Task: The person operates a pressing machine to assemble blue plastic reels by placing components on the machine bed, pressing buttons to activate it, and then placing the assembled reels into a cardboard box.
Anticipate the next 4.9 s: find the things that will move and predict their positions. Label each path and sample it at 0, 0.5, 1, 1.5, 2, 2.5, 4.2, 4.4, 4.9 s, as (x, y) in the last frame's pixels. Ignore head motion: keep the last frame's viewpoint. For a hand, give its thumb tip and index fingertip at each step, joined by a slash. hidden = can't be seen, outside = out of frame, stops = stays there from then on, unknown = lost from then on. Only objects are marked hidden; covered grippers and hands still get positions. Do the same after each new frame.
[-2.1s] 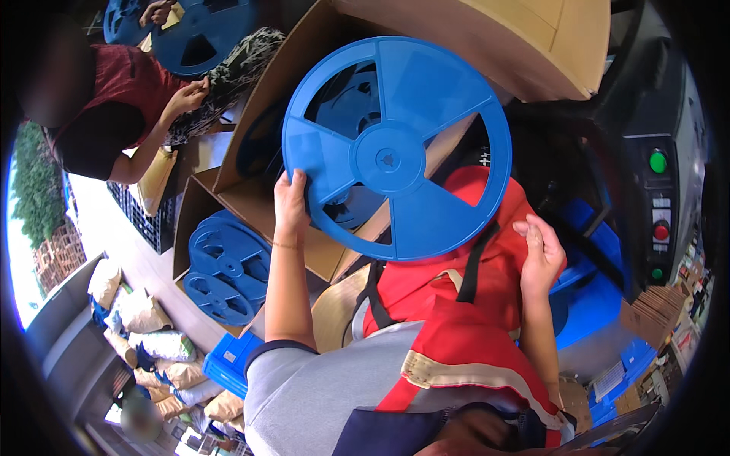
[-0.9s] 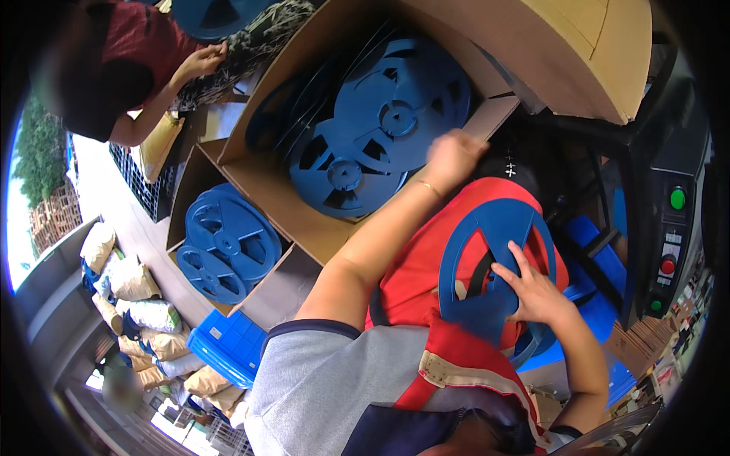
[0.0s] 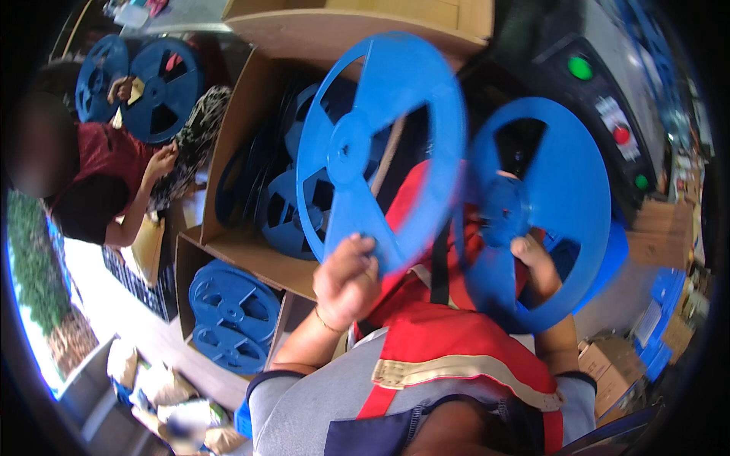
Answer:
blue plastic reel half: (519, 211) (532, 235) (541, 248) (499, 220) (497, 218) (498, 219) (499, 238) (496, 227) (514, 227)
blue plastic reel half: (363, 150) (531, 220) (499, 246) (454, 217) (474, 224) (467, 219) (469, 236) (471, 227) (482, 218)
left hand: (373, 260)/(372, 269) (488, 330)/(497, 329) (449, 264)/(528, 243) (498, 277)/(489, 204) (513, 284)/(495, 186) (506, 282)/(499, 197) (506, 292)/(509, 215) (504, 282)/(502, 210) (509, 266)/(511, 229)
right hand: (503, 258)/(531, 178) (521, 275)/(536, 192) (521, 269)/(528, 196) (499, 271)/(505, 180) (489, 263)/(508, 180) (491, 260)/(514, 183) (489, 274)/(521, 192) (487, 266)/(516, 187) (501, 260)/(522, 183)

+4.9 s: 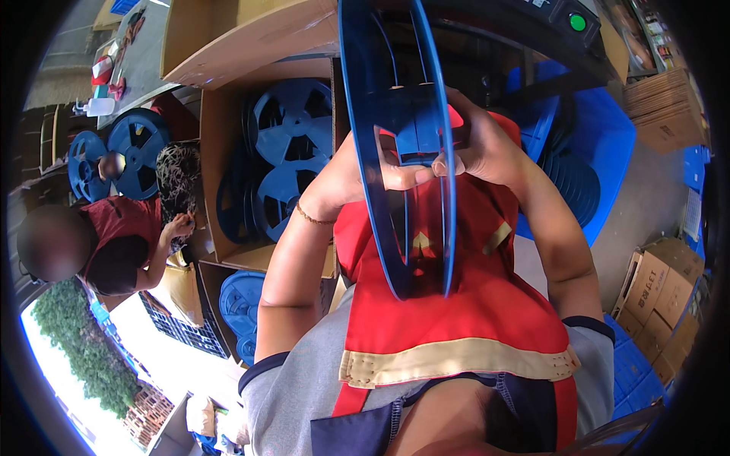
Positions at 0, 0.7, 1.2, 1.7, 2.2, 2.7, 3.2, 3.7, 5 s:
blue plastic reel half: (435, 131) (432, 117) (437, 115) (443, 108) (495, 125) (473, 109) (578, 151) (658, 161) hidden
blue plastic reel half: (376, 135) (379, 122) (380, 118) (377, 116) (463, 117) (436, 109) (536, 135) (632, 135) outside
left hand: (431, 173)/(428, 135) (437, 177)/(425, 88) (435, 174)/(425, 71) (427, 172)/(399, 62) (490, 160)/(411, 65) (465, 151)/(473, 136) (492, 167)/(521, 129) outside (315, 116)/(318, 87)
right hand: (430, 173)/(427, 83) (429, 168)/(427, 65) (428, 171)/(423, 65) (430, 151)/(425, 74) (480, 142)/(443, 81) (477, 136)/(492, 62) (538, 154)/(538, 105) (635, 167)/(668, 146) unknown

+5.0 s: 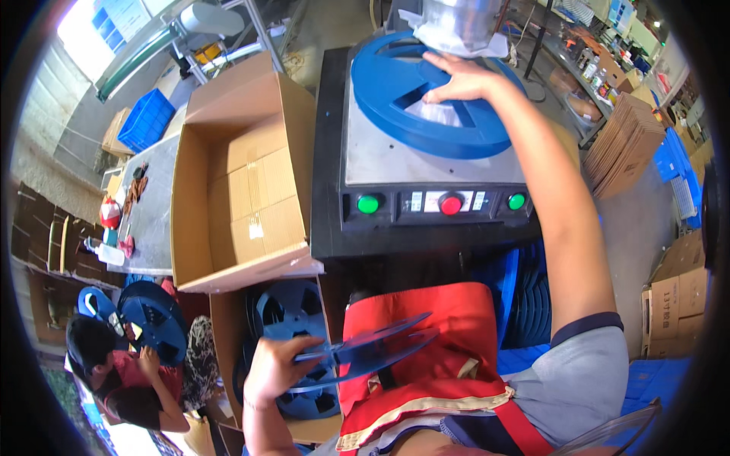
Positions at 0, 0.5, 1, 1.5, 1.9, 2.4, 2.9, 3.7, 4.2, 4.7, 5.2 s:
blue plastic reel: (359, 351) (387, 299) (424, 341) (570, 299) (565, 278) (546, 309) hidden hidden hidden hidden hidden
blue plastic reel half: hidden hidden hidden (294, 323) (294, 323) (294, 323) (301, 321) (277, 360) (378, 334) (373, 355) (438, 346)
blue plastic reel half: hidden hidden hidden hidden hidden hidden hidden (269, 378) (364, 349) (366, 365) (383, 370)
left hand: (321, 358)/(319, 342) (375, 263)/(377, 209) (428, 317)/(416, 306) (419, 329)/(391, 292) (323, 377)/(310, 373) (316, 372)/(315, 371) (313, 357)/(311, 353) (277, 420)/(280, 419) (336, 404)/(342, 400) (344, 407)/(347, 406) (358, 405)/(362, 403)
right hand: (432, 102)/(430, 52) (487, 238)/(511, 202) (474, 306)/(474, 274) (607, 331)/(599, 329) (586, 294)/(581, 293) (551, 290)/(550, 286) (542, 336)/(543, 334) (356, 343)/(349, 335) (469, 288)/(456, 274) (436, 330)/(421, 309) (477, 350)/(439, 332)

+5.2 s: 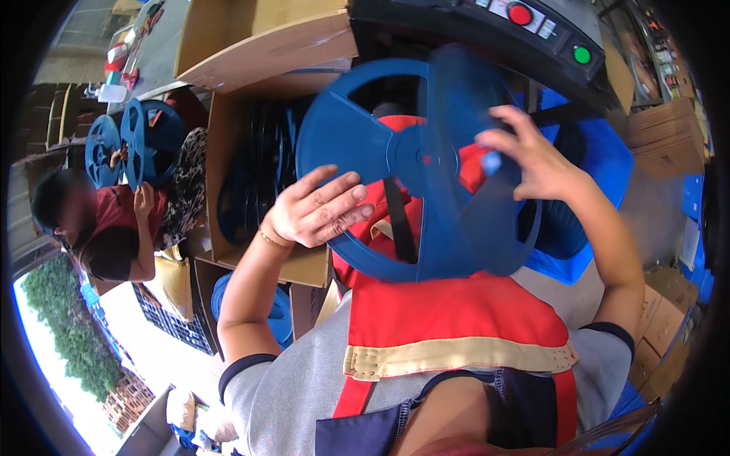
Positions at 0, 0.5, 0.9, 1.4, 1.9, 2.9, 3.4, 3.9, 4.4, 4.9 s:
blue plastic reel half: (473, 165) (550, 191) (516, 150) (497, 130) (483, 146) (473, 151) (503, 161) (543, 175) (627, 183) (639, 206)
blue plastic reel half: (408, 162) (397, 153) (491, 138) (439, 122) (422, 136) (416, 140) (444, 151) (505, 162) (611, 171) (619, 180)
left hand: (361, 210)/(370, 202) (362, 216)/(361, 203) (409, 215)/(435, 201) (456, 182)/(436, 72) (452, 190)/(433, 88) (454, 201)/(443, 119) (459, 216)/(454, 108) (490, 212)/(485, 122) (456, 76)/(457, 43) outside
right hand: (513, 192)/(485, 139) (548, 211)/(535, 157) (526, 162)/(489, 102) (469, 186)/(455, 101) (455, 192)/(454, 104) (443, 190)/(467, 110) (448, 201)/(477, 107) (496, 190)/(506, 133) (606, 194)/(650, 176) (629, 192)/(641, 181)

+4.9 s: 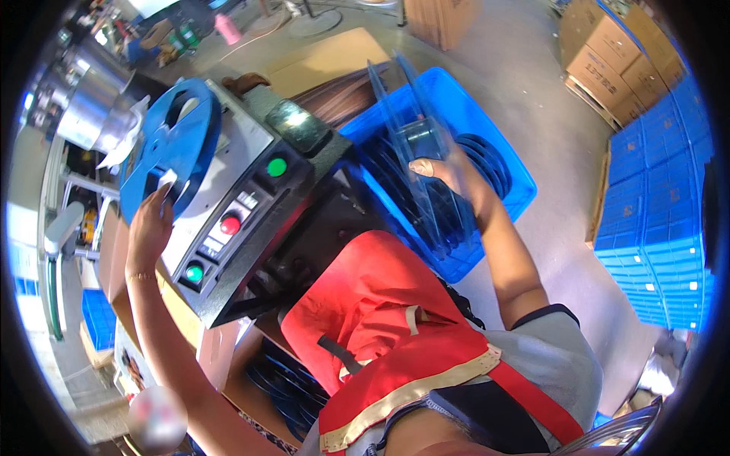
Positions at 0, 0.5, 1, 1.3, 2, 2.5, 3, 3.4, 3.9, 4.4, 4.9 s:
blue plastic reel half: (163, 146) (170, 346) (255, 358) (251, 342) (291, 333) (483, 147) (430, 162) (451, 185) hidden hidden hidden
blue plastic reel half: (182, 154) (188, 352) (279, 370) (255, 325) (305, 342) (470, 153) (422, 171) (446, 193) hidden hidden hidden
blue plastic reel half: (439, 148) (316, 118) (163, 150) (159, 160) (159, 154) (159, 154) (159, 154) (159, 154) hidden hidden hidden
blue plastic reel half: (408, 160) (313, 134) (182, 162) (175, 169) (176, 164) (176, 164) (176, 164) (176, 164) hidden hidden hidden
blue plastic reel half: hidden hidden hidden hidden hidden hidden hidden hidden hidden (284, 381) (312, 387)
blue plastic reel half: hidden hidden hidden hidden hidden hidden hidden hidden hidden (288, 386) (311, 390)
left hand: (168, 207)/(161, 186) (172, 381)/(163, 393) (248, 379)/(239, 366) (234, 318)/(209, 285) (281, 334)/(273, 333) (283, 343)/(278, 336) (339, 408)/(341, 410) (357, 394)/(358, 396) (308, 396)/(302, 404) (286, 387)/(290, 388) (359, 388)/(357, 392)
right hand: (416, 163)/(419, 123) (327, 138)/(305, 75) (177, 165)/(153, 132) (168, 153)/(159, 119) (313, 346)/(271, 307) (506, 152)/(508, 157) (439, 148)/(442, 144) (434, 181)/(430, 177) (401, 232)/(401, 238) (415, 241)/(415, 248) (298, 339)/(309, 341)

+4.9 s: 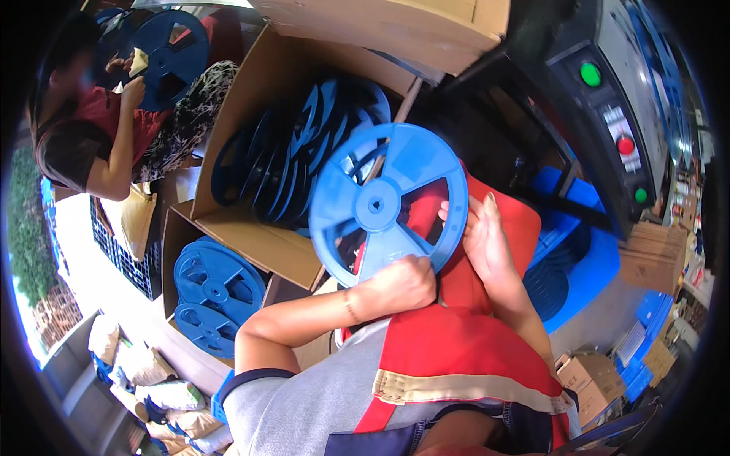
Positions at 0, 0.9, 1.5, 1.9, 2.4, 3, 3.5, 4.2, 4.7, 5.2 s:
blue plastic reel half: (382, 205) (449, 187) (484, 196) (549, 260) (555, 269) (571, 253) (547, 238) (518, 225) (547, 247) (568, 262)
blue plastic reel half: (374, 203) (441, 187) (413, 186) (424, 187) (426, 181) (440, 161) (523, 227) (505, 224) (516, 228) (535, 243)
left hand: (415, 281)/(409, 281) (363, 183)/(371, 187) (369, 130)/(378, 141) (368, 172)/(360, 168) (422, 211)/(412, 160) (466, 210)/(454, 145) (541, 273)/(535, 199) (532, 282)/(531, 203) (525, 294)/(538, 202) (527, 326)/(544, 189)
right hand: (486, 198)/(460, 197) (485, 238)/(505, 219) (485, 226)/(486, 172) (520, 284)/(557, 232) (546, 293)/(557, 237) (565, 278)/(560, 208) (547, 271)/(536, 188) (512, 269)/(538, 188) (535, 297)/(544, 192) (511, 308)/(586, 214)

